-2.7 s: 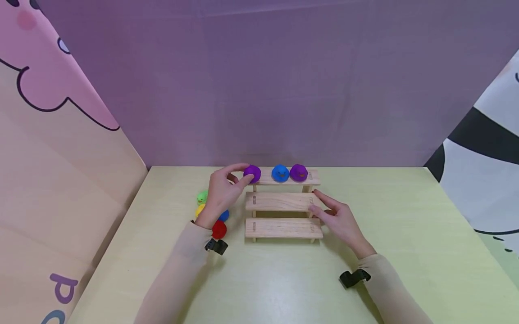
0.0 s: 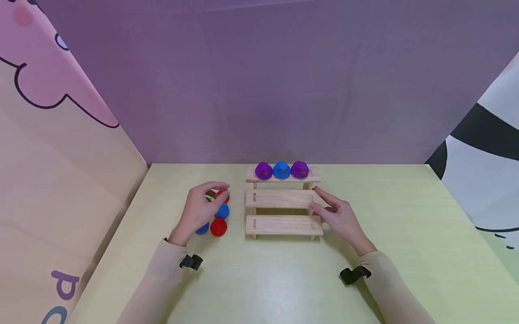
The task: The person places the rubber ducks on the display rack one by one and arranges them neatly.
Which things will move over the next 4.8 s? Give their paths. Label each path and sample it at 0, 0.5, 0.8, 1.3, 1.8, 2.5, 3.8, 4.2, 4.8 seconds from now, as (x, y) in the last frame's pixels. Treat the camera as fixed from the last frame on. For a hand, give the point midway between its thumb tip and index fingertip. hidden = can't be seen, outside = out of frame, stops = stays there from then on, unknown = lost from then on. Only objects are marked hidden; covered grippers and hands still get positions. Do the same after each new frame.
blue rubber duck: (203, 228) (203, 228) (203, 228) (201, 226) (201, 226) (201, 225) (207, 216) (215, 215) (229, 208)
left hand: (240, 189) (225, 205) (219, 217) (214, 222) (214, 223) (214, 222) (219, 215) (227, 213) (239, 207)

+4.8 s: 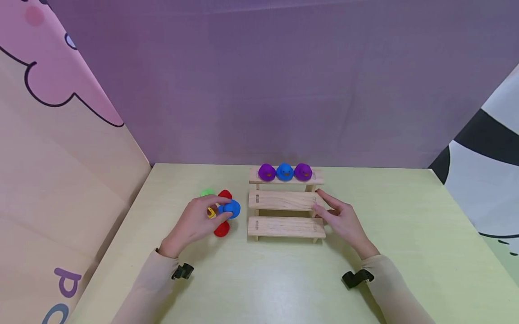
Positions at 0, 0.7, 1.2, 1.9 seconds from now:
blue rubber duck: (232, 209) (247, 206) (259, 204) (281, 201)
left hand: (242, 208) (257, 206) (267, 204) (289, 201)

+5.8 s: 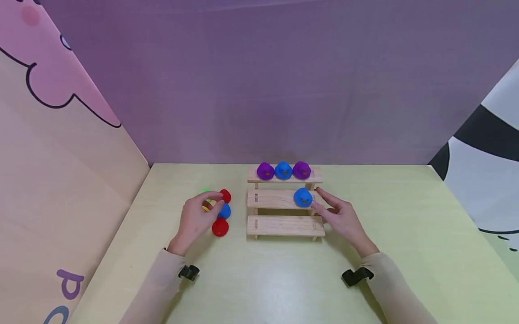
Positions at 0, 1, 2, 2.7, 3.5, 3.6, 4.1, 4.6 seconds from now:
yellow rubber duck: (206, 208) (207, 210) (206, 209) (205, 206) (209, 202) (210, 201) (216, 199) (224, 197)
left hand: (235, 199) (220, 206) (219, 206) (217, 203) (220, 200) (221, 198) (227, 197) (235, 195)

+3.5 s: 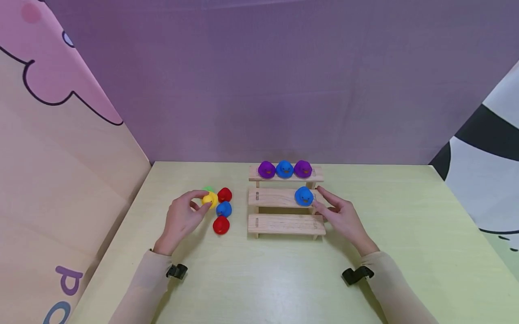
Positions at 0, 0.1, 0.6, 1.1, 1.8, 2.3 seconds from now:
yellow rubber duck: (210, 200) (211, 199) (217, 197) (225, 195) (239, 193) (250, 193)
left hand: (222, 198) (222, 197) (228, 196) (236, 194) (249, 192) (259, 192)

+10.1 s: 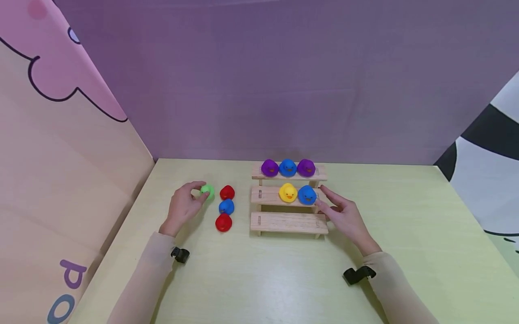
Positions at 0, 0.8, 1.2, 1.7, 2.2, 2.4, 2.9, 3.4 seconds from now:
green rubber duck: (208, 193) (217, 191) (224, 192) (230, 193) (236, 193) (238, 192) (247, 191) (254, 191)
left hand: (219, 188) (227, 187) (234, 190) (240, 191) (245, 191) (248, 191) (256, 190) (265, 189)

